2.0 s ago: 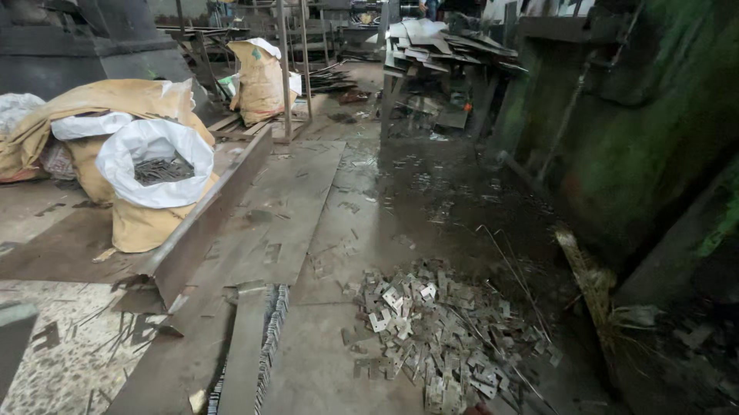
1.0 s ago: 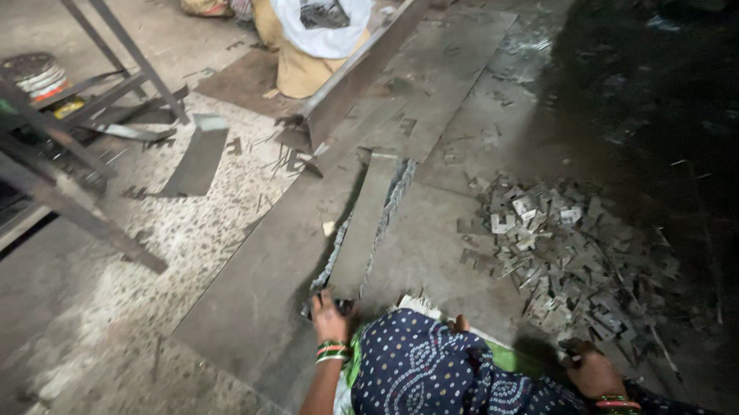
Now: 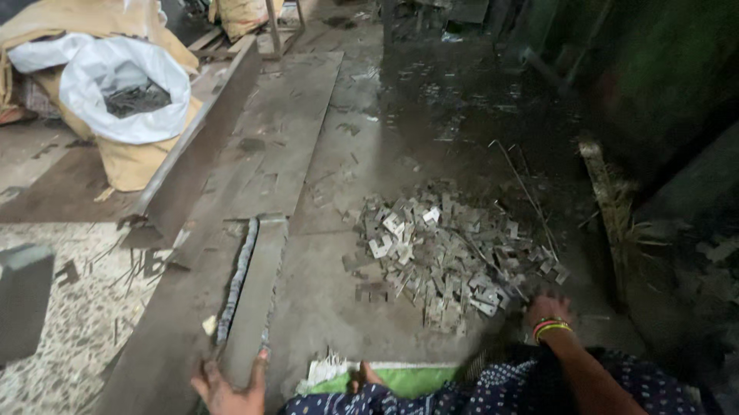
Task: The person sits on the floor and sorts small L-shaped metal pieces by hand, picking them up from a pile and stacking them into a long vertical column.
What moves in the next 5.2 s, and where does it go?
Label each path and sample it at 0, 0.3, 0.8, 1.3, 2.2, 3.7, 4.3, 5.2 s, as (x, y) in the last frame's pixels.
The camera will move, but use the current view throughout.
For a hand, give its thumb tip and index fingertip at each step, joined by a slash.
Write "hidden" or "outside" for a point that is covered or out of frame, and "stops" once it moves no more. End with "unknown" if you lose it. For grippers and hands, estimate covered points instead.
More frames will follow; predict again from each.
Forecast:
long flat metal strip: (256, 300) (275, 287) stops
thin metal wire: (491, 267) (491, 256) (535, 208) (542, 196) stops
stack of E-shaped metal plates: hidden hidden hidden (401, 320) (429, 306) (441, 299) (434, 285) (421, 304)
left hand: (269, 355)/(219, 347) (349, 306)/(329, 296) (383, 315)/(371, 309) (416, 318)/(408, 314) (420, 291)/(425, 288) (428, 297)/(417, 286) (431, 293)/(419, 279) (401, 286)/(418, 285)
right hand: (532, 305)/(534, 294) (527, 299)/(537, 301) (563, 259)/(586, 253) (524, 287)/(530, 286) (527, 273)/(520, 250) (473, 288)/(464, 280) (459, 291)/(453, 279) (448, 296)/(437, 287)

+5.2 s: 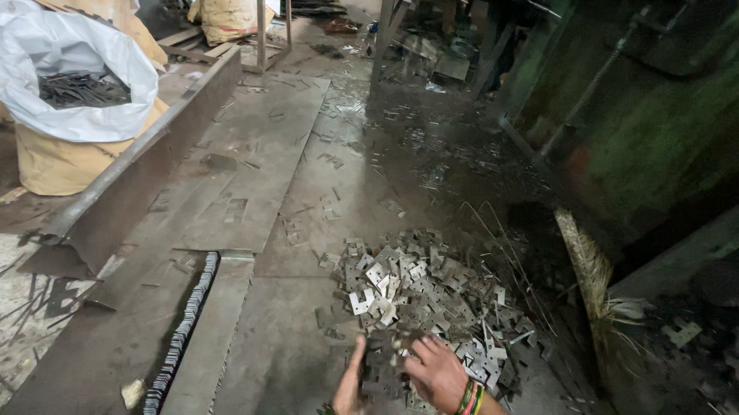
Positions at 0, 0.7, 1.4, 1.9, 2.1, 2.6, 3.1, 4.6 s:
stack of E-shaped metal plates: (385, 371) (370, 365) (368, 371) (379, 371) (374, 373) stops
left hand: (361, 344)/(377, 342) (360, 343)/(372, 339) (359, 345)/(357, 344) (371, 350)/(374, 345) (366, 346)/(372, 345) (372, 346)/(368, 340) (369, 349)/(370, 344) (375, 357)/(368, 343)
right hand: (419, 368)/(409, 358) (427, 320)/(414, 306) (429, 311)/(426, 305) (447, 316)/(433, 304) (449, 319)/(438, 304) (444, 320)/(434, 305) (465, 322)/(454, 310) (443, 319)/(444, 308)

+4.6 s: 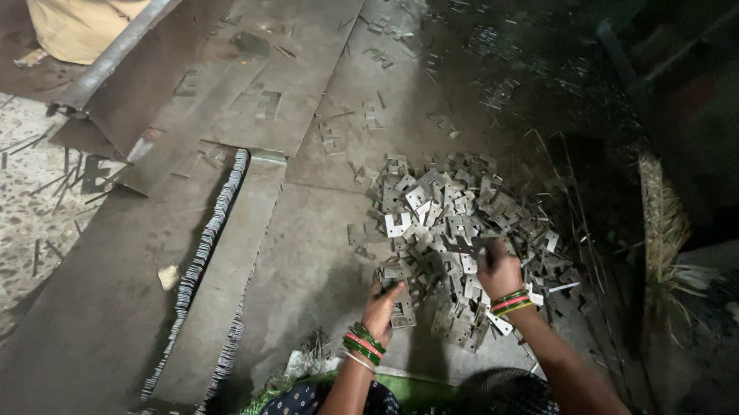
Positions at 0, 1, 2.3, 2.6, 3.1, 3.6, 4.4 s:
stack of E-shaped metal plates: (396, 296) (397, 285) (394, 291) (383, 288) (385, 299) (376, 305) (326, 303)
left hand: (402, 283)/(394, 268) (394, 274)/(392, 267) (383, 263)/(394, 263) (377, 262)/(386, 258) (368, 260)/(378, 256) (377, 266)/(377, 269) (356, 266)/(370, 259)
right hand: (478, 257)/(481, 246) (488, 268)/(501, 262) (429, 288)/(424, 266) (430, 270)/(433, 264) (477, 352)/(454, 317) (467, 334)/(454, 323) (382, 272)/(371, 222)

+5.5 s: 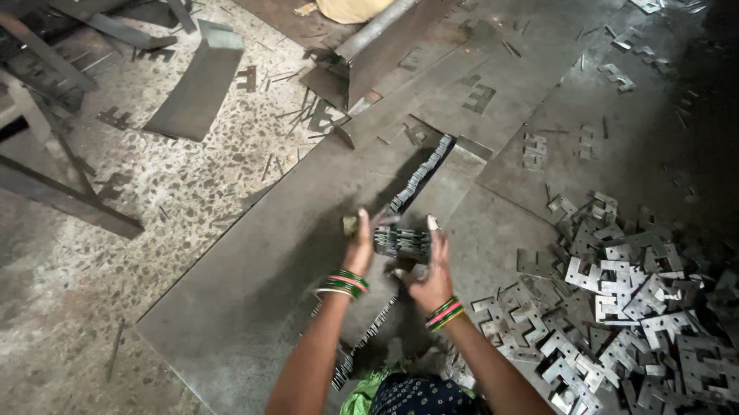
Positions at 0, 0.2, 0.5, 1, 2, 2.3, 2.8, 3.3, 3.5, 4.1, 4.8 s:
stack of E-shaped metal plates: (402, 241) (403, 244) (410, 246) (405, 238) (442, 165) (453, 149) stops
stack of E-shaped metal plates: hidden hidden hidden hidden hidden hidden (501, 315) (501, 315) (501, 309) (522, 336) (499, 321)
left hand: (371, 213)/(374, 219) (362, 216)/(378, 216) (390, 220)/(395, 220) (371, 234)/(365, 228) (346, 375)/(330, 345) (328, 371)/(317, 349) (417, 354)/(402, 325) (514, 309)/(479, 301) (507, 320)/(459, 293) (522, 312)/(504, 308) (512, 294)/(501, 291)
right hand: (402, 271)/(433, 221) (403, 268)/(434, 219) (408, 273)/(423, 227) (417, 265)/(424, 225) (439, 196)/(447, 160) (447, 168)/(464, 124) (622, 377)/(635, 349) (579, 403)/(606, 397) (592, 412)/(600, 400) (626, 394)/(656, 377) (575, 350)/(586, 333)

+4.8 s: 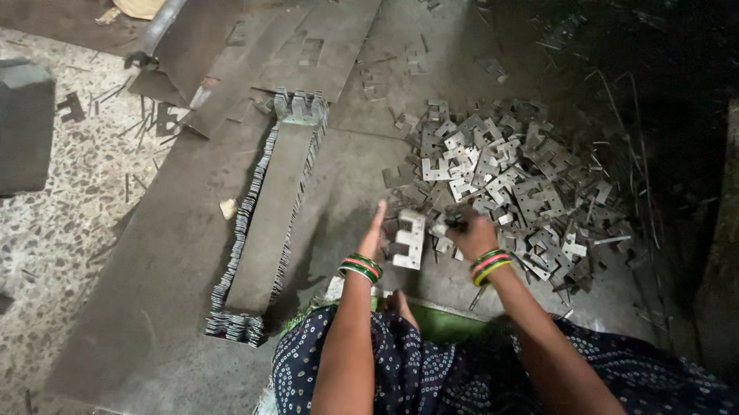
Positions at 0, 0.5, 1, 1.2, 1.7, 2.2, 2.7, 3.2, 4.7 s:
stack of E-shaped metal plates: (404, 239) (398, 237) (385, 229) (387, 226) (369, 220) (367, 219) (380, 220) (394, 227) (402, 231)
left hand: (386, 209)/(388, 212) (382, 206)/(380, 207) (364, 199)/(378, 203) (358, 197)/(379, 201) (345, 197)/(359, 198) (320, 200)/(360, 196) (341, 198)/(374, 199) (359, 197)/(393, 203) (368, 199)/(404, 210)
right hand: (448, 232)/(453, 217) (445, 223)/(447, 212) (444, 221)/(451, 218) (421, 216)/(423, 205) (422, 211)/(430, 199) (408, 219)/(410, 205) (415, 265)/(410, 252) (447, 196)/(449, 189) (453, 219)/(453, 211)

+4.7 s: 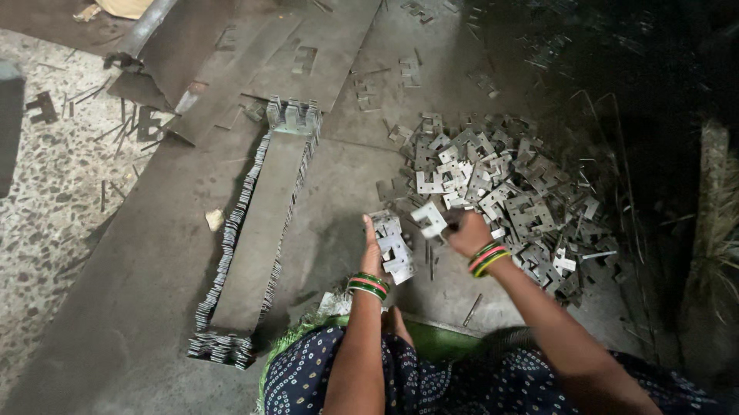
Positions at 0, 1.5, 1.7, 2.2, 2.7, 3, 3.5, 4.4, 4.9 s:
stack of E-shaped metal plates: (391, 246) (401, 242) (405, 245) (426, 271) (440, 272) (437, 262) (437, 261) (440, 263) (434, 258)
left hand: (360, 215)/(396, 226) (380, 215)/(396, 221) (383, 217)/(398, 220) (415, 241)/(427, 247) (424, 240)/(433, 239) (435, 246)/(440, 247) (429, 237)/(439, 239) (421, 229)/(430, 234) (405, 224)/(427, 227)
right hand: (445, 235)/(445, 227) (525, 278)/(533, 278) (502, 281)/(512, 276) (494, 270)/(506, 260) (515, 230)/(529, 216) (505, 230)/(523, 227) (516, 247)/(523, 236) (481, 270)/(477, 249) (479, 269)/(475, 244)

